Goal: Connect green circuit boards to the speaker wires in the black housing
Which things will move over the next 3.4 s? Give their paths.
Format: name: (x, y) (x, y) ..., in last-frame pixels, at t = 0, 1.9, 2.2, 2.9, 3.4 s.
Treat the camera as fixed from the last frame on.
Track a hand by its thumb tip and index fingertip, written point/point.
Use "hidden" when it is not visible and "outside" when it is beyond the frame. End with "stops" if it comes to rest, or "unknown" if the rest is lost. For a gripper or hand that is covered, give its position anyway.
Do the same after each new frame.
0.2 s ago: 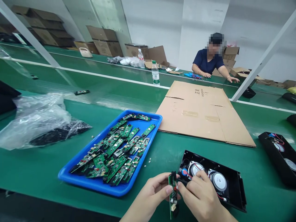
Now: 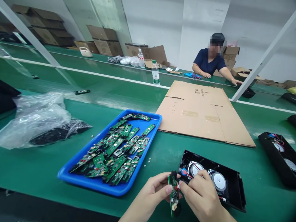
green circuit board: (174, 194) hidden hidden (204, 176) (204, 179)
right hand: (186, 187)/(179, 184) (201, 168)/(195, 171) (215, 169)/(211, 170) (212, 177)/(204, 180) (212, 178)/(206, 183)

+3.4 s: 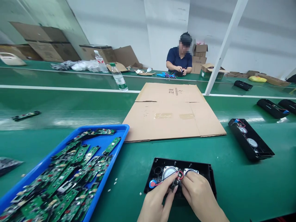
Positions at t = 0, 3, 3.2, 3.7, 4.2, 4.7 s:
green circuit board: (175, 183) hidden (169, 188) (172, 186) (171, 186) (172, 189)
right hand: (184, 179)/(180, 185) (189, 172)/(188, 175) (186, 173)/(186, 178) (187, 179)/(182, 181) (184, 186)/(181, 191) (182, 186)/(178, 181)

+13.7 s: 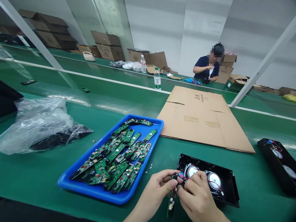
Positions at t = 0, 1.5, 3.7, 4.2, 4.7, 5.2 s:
green circuit board: (172, 196) (196, 186) hidden (197, 181) stops
left hand: (180, 179)/(183, 173) (197, 188)/(197, 177) unknown
right hand: (182, 188)/(178, 192) (210, 177)/(207, 179) (208, 177)/(205, 180) (207, 181)/(200, 185) (207, 183)/(201, 186) (207, 184)/(202, 187)

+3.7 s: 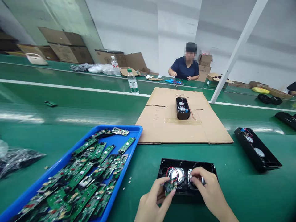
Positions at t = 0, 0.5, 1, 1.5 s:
right hand: (190, 176)/(187, 179) (188, 181)/(183, 186) (189, 183)/(184, 187) (188, 183)/(184, 188)

